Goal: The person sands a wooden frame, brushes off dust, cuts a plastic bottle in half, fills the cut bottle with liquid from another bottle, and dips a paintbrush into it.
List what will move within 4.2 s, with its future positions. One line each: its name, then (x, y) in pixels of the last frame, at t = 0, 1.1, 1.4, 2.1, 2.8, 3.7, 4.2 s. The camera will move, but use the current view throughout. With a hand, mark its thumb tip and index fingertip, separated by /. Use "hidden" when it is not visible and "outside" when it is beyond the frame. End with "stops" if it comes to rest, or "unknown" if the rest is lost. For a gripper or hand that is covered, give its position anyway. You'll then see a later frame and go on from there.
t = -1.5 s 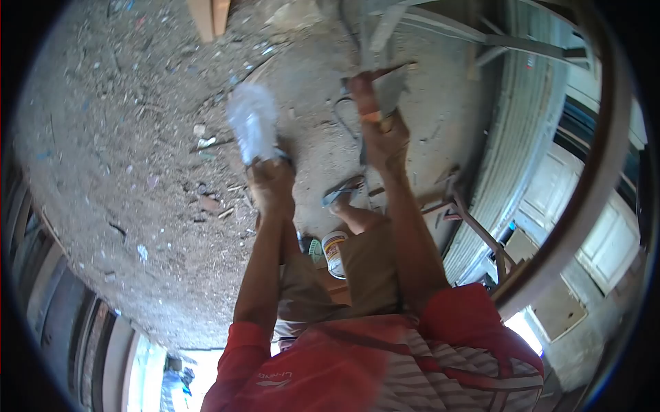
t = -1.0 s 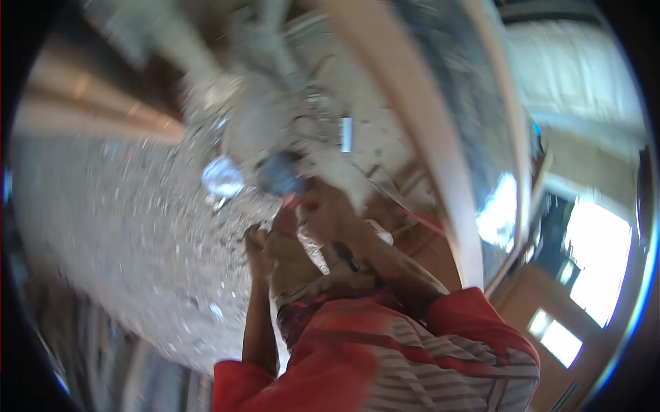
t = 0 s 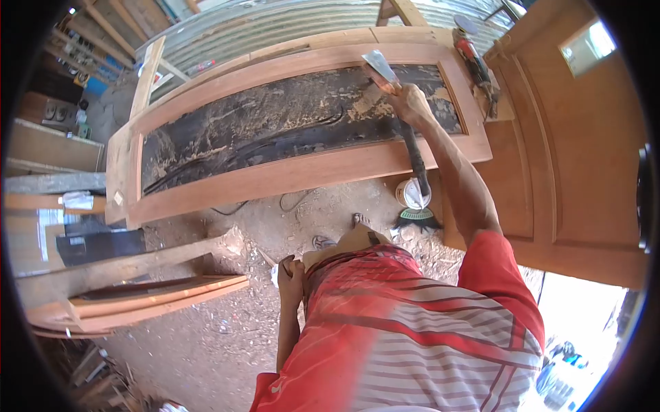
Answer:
paintbrush with orange-tipped handle: (384, 85) (446, 81) (503, 94) (501, 107) stops
metal putty scraper: (381, 68) (445, 61) (509, 83) (495, 64) hidden hidden hidden
small wooden sanding block: (288, 267) (349, 170) (352, 159) (355, 135) (454, 76) (462, 73) (462, 86)
piece of sandpaper: hidden hidden hidden (347, 121) (443, 65) (440, 72) (449, 82)
left hand: (298, 263)/(289, 256) (364, 172)/(348, 156) (365, 160)/(348, 148) (361, 115)/(341, 115) (443, 59)/(445, 64) (442, 59)/(435, 64) (447, 75)/(446, 76)
right hand: (386, 96)/(395, 100) (460, 86)/(458, 84) (507, 97)/(508, 98) (500, 80)/(500, 78) (457, 88)/(463, 70) (473, 74)/(460, 70) (470, 86)/(465, 81)

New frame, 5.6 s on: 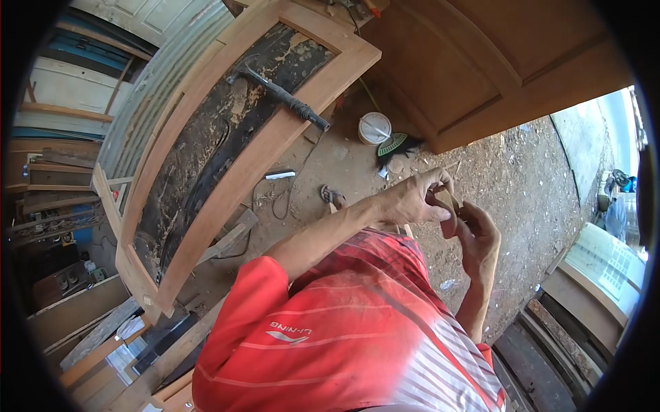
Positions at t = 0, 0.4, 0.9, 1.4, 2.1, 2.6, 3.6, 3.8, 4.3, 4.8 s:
paintbrush with orange-tipped handle: (371, 7) (371, 7) (371, 7) (371, 7) (371, 7) (371, 7) hidden hidden (252, 13) (206, 129)
small wooden sanding block: (449, 204) (330, 94) (233, 9) hidden hidden hidden hidden (256, 6) stops
piece of sandpaper: (447, 214) (330, 95) hidden hidden hidden hidden hidden hidden hidden hidden
claw hammer: (278, 94) (278, 94) (266, 83) (278, 82) (295, 81) stops
left hand: (444, 217)/(451, 195) (316, 101)/(311, 94) (236, 13)/(230, 10) unknown
right hand: (460, 220)/(462, 208) (422, 204)/(427, 197) (287, 107)/(301, 97) unknown

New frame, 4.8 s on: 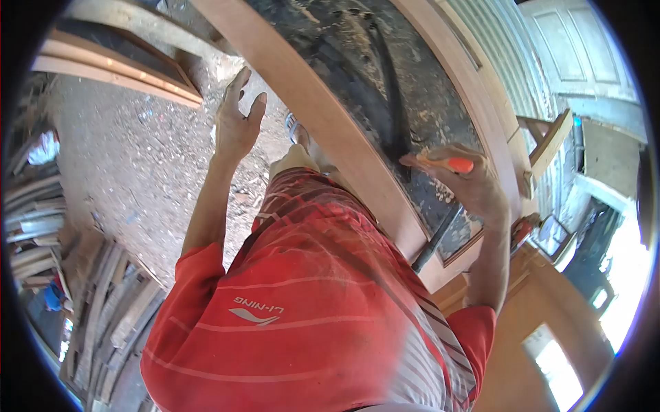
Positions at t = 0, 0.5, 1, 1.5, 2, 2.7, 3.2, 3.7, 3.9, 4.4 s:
paintbrush with orange-tipped handle: (435, 163) (324, 6) (325, 24) (359, 100) (379, 87) (385, 8) (452, 110) (346, 49) (384, 140) (367, 247)
left hand: (264, 95)/(247, 68) (248, 58)/(230, 43) (250, 52)/(235, 44) (250, 50)/(238, 44) (249, 48)/(243, 43) (253, 58)/(254, 54) (237, 57)/(245, 60) (294, 21)/(315, 28) (331, 60)/(353, 73) (366, 161)/(382, 145)
right hand: (430, 164)/(430, 160) (339, 19)/(339, 18) (357, 49)/(347, 37) (400, 138)/(385, 126) (401, 78)/(402, 72) (392, 20)/(399, 22) (461, 118)/(466, 125) (387, 78)/(370, 76) (412, 159)/(395, 146) (345, 221)/(364, 214)

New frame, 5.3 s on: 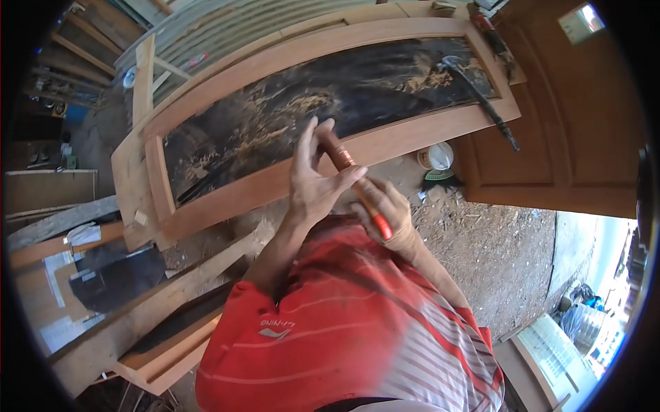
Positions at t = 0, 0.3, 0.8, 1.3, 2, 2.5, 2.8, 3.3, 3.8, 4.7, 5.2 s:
paintbrush with orange-tipped handle: (353, 175) (375, 172) (350, 182) (400, 167) (377, 151) (382, 143) (368, 148) (359, 144) (373, 123) (369, 325) (354, 375)
left hand: (359, 170)/(318, 121) (341, 143)/(336, 127) (318, 144)/(318, 138) (325, 180)/(308, 142) (319, 183)/(300, 151) (315, 190)/(293, 153) (315, 185)/(287, 150) (317, 187)/(295, 152) (381, 120)/(347, 94) (351, 329)/(347, 322) (343, 391)/(333, 386)
right hand: (357, 207)/(361, 177) (396, 187)/(384, 176) (398, 204)/(388, 197) (402, 194)/(403, 196) (381, 174)/(379, 180) (379, 171)/(368, 176) (374, 174)/(365, 183) (373, 162)/(369, 177) (404, 163)/(405, 175) (377, 330)/(373, 319) (368, 368)/(363, 359)

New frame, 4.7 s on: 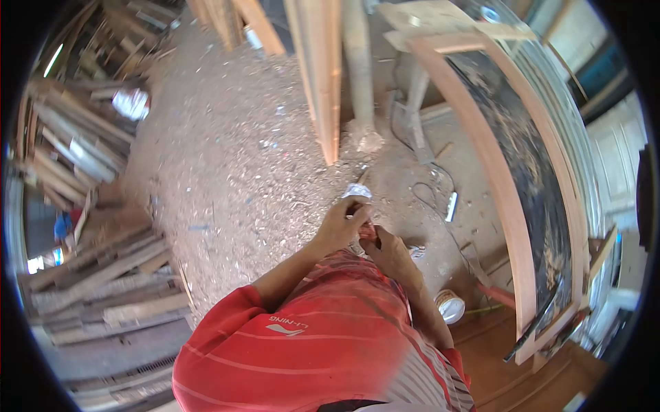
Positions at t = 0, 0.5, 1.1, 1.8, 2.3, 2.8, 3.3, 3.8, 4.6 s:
paintbrush with orange-tipped handle: (367, 231) (285, 218) (218, 136) (189, 74) (236, 22) outside outside outside outside
left hand: (367, 210)/(367, 206) (265, 202)/(265, 193) (190, 140)/(203, 146) (172, 87)/(179, 89) (203, 34)/(207, 36) (216, 72)/(214, 76) (268, 27)/(266, 32) outside outside
right hand: (366, 240)/(372, 236) (295, 236)/(303, 230) (231, 125)/(236, 126) (181, 74)/(184, 79) (235, 17)/(241, 20) outside outside outside outside

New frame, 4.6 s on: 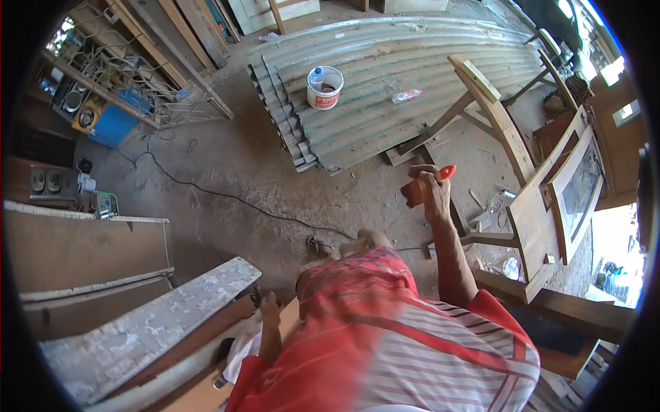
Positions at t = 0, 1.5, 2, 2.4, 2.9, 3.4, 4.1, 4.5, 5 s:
paintbrush with orange-tipped handle: (425, 185) (396, 98) (413, 60) (401, 57) (447, 78) (472, 167) (465, 357) (469, 404) outside
clear plastic bottle with red cap and label: (406, 96) (394, 82) (389, 51) (389, 59) (411, 80) (464, 147) (477, 344) (494, 380) (509, 405)
left hand: (279, 295)/(277, 297) (358, 135)/(348, 139) (377, 61)/(377, 65) (369, 85)/(375, 82) (383, 92)/(395, 98) (442, 167)/(439, 164) (451, 341)/(455, 330) (486, 379)/(480, 370) (503, 399)/(500, 392)
right hand: (422, 170)/(411, 171) (390, 87)/(390, 93) (423, 42)/(406, 52) (403, 31)/(403, 42) (454, 54)/(447, 62) (464, 148)/(465, 149) (479, 348)/(479, 344) (481, 407)/(481, 397) (506, 411)/(501, 406)

